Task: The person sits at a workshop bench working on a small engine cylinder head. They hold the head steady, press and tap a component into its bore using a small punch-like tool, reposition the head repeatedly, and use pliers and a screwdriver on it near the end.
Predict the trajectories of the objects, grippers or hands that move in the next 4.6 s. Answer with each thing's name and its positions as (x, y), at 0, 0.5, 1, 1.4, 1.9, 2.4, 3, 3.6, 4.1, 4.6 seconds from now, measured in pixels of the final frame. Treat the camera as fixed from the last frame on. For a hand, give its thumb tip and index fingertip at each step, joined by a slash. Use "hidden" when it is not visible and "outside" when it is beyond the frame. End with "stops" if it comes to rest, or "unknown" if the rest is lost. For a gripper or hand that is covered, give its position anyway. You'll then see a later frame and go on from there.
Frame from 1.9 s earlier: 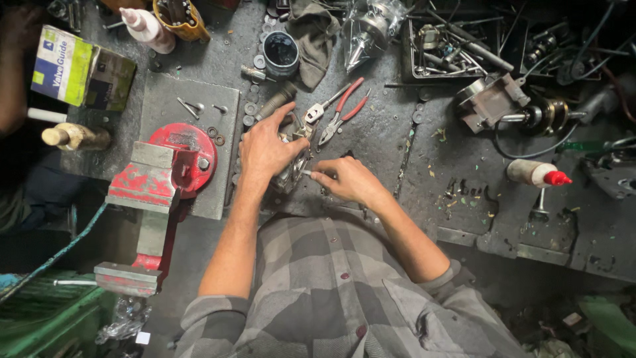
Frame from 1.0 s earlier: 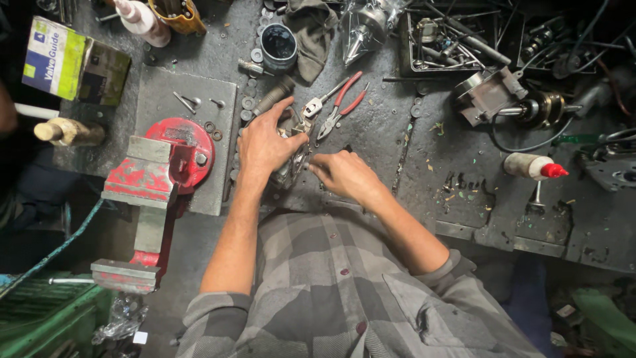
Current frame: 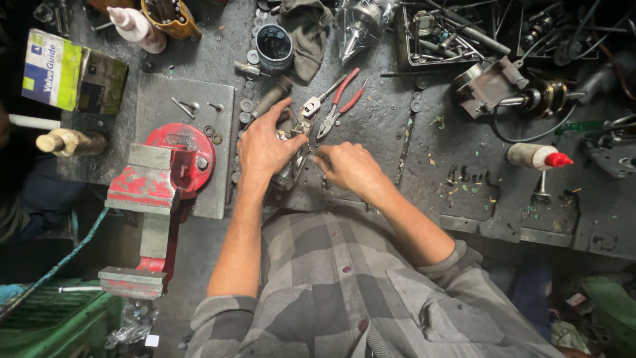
slim steel punch: (312, 158) (306, 161) (304, 163) hidden hidden hidden hidden hidden (303, 172) (304, 173)
left hand: (304, 140)/(287, 97) (301, 142)/(285, 97) (300, 142)/(284, 97) (299, 149)/(282, 105) (302, 166)/(285, 122) (302, 162)/(283, 117) (300, 158)/(281, 113) (298, 157)/(278, 113) (298, 152)/(270, 113) (297, 152)/(268, 115)
right hand: (314, 163)/(320, 160) (309, 165)/(312, 161) (306, 168)/(311, 164) (306, 172)/(314, 169) (310, 177)/(318, 174) (316, 178)/(323, 173) (309, 175)/(320, 169) (320, 201)/(321, 198) (308, 177)/(313, 187) (309, 176)/(312, 190)

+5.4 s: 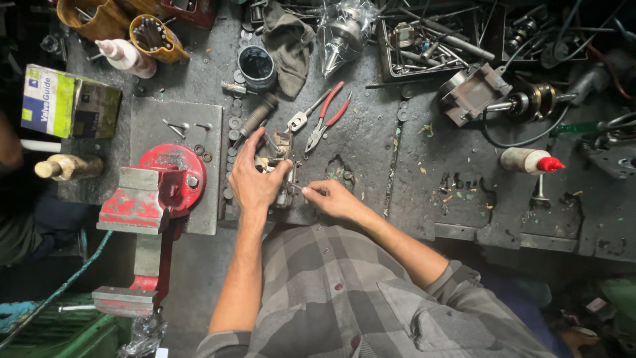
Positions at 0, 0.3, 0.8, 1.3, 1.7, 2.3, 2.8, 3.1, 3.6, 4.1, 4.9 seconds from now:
small aluminium cylinder head: (277, 166) (278, 167) (278, 167) (279, 164) (279, 162) (283, 157) (287, 158) stops
slim steel punch: (297, 187) (295, 185) (298, 185) (298, 181) (298, 180) (302, 158) (305, 160) (305, 159) (305, 161) (303, 166) (309, 166)
left hand: (288, 163)/(261, 127) (286, 161)/(260, 127) (288, 159)/(261, 123) (289, 158)/(263, 123) (289, 154)/(263, 121) (294, 147)/(268, 113) (298, 148)/(272, 114) stops
right hand: (304, 191)/(310, 204) (302, 189)/(307, 198) (304, 189)/(309, 203) (304, 186)/(311, 191) (303, 184)/(310, 187) (305, 164)/(314, 162) (307, 165)/(321, 163) (305, 167)/(315, 165) (307, 167)/(319, 167) (307, 168)/(312, 173) (313, 170)/(318, 164)

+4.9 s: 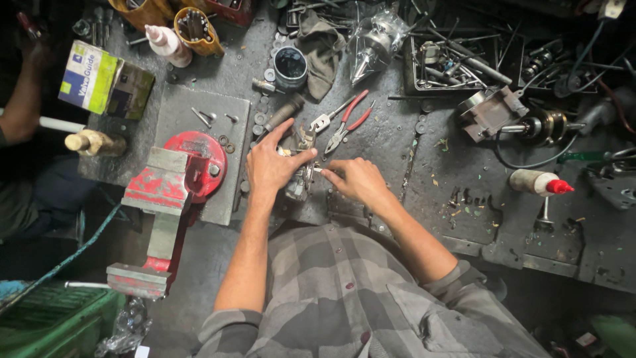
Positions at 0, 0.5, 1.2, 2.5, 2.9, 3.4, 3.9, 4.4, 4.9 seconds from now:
small aluminium cylinder head: (298, 164) (298, 163) (298, 165) (310, 163) (296, 182) (290, 175) (297, 183) stops
slim steel punch: (319, 170) (324, 161) (321, 169) (345, 165) (349, 171) (345, 175) (302, 189) (284, 189) (267, 188)
small steel crankshaft: (546, 127) (546, 127) (546, 127) (546, 127) (546, 127) (546, 127) (546, 127) (506, 113) (513, 127)
left hand: (315, 153)/(289, 119) (316, 153)/(290, 119) (315, 157)/(290, 121) (304, 171)/(286, 126) (273, 165)/(255, 128) (271, 156)/(246, 138) (321, 189)/(319, 190) (303, 184)/(306, 181) (283, 183)/(289, 184)
right hand: (324, 174)/(328, 170) (331, 165)/(337, 163) (325, 175)/(332, 172) (340, 173)/(346, 160) (343, 178)/(352, 163) (338, 183)/(349, 166) (400, 166)/(401, 148) (491, 89)/(496, 82) (505, 88)/(523, 73)

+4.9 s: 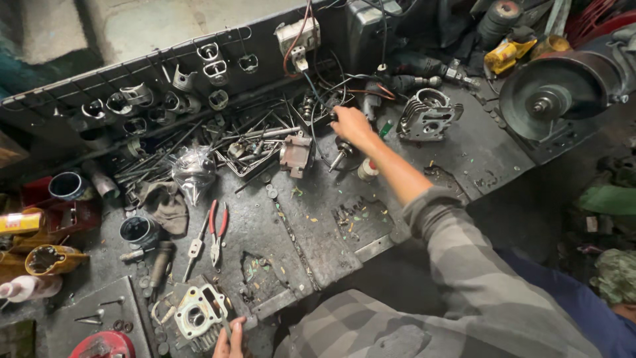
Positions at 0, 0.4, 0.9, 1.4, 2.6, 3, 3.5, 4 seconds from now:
slim steel punch: (227, 328) (225, 313) (228, 326) (244, 299) outside outside outside outside
small steel crankshaft: (345, 143) (351, 142) (349, 138) (366, 255) outside outside outside outside
left hand: (238, 312)/(245, 307) (237, 299)/(243, 292) (241, 296)/(246, 289) (259, 295)/(265, 292) outside outside outside outside
right hand: (325, 125)/(327, 110) (336, 125)/(348, 117) (337, 112)/(353, 109) (382, 224)/(399, 221) outside outside outside outside

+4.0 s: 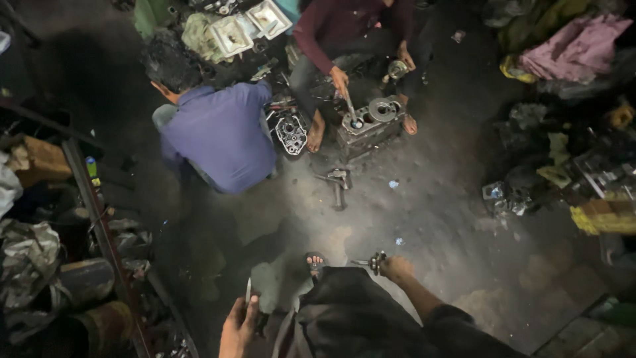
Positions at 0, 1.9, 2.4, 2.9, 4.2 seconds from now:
small steel crankshaft: (378, 263) (375, 197) hidden hidden hidden
right hand: (370, 259)/(381, 262) (370, 190)/(381, 195) unknown

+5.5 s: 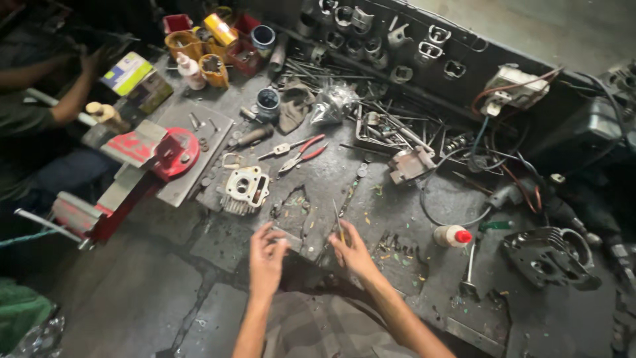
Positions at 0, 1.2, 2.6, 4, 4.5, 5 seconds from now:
slim steel punch: (286, 237) hidden (280, 204) hidden hidden hidden
yellow-handled pointed tool: (341, 229) (320, 151) stops
green-handled screwdriver: (494, 226) (494, 226) (285, 178) hidden hidden (316, 168)
left hand: (285, 239)/(272, 220) (241, 179)/(244, 173) (251, 202)/(256, 188) (252, 192)/(243, 179) (252, 191)/(250, 176) (252, 187)/(249, 179)
right hand: (323, 230)/(330, 205) (418, 215)/(420, 207) (332, 163)/(326, 177) (326, 180)/(318, 194) (229, 202)/(203, 195) (319, 173)/(307, 181)

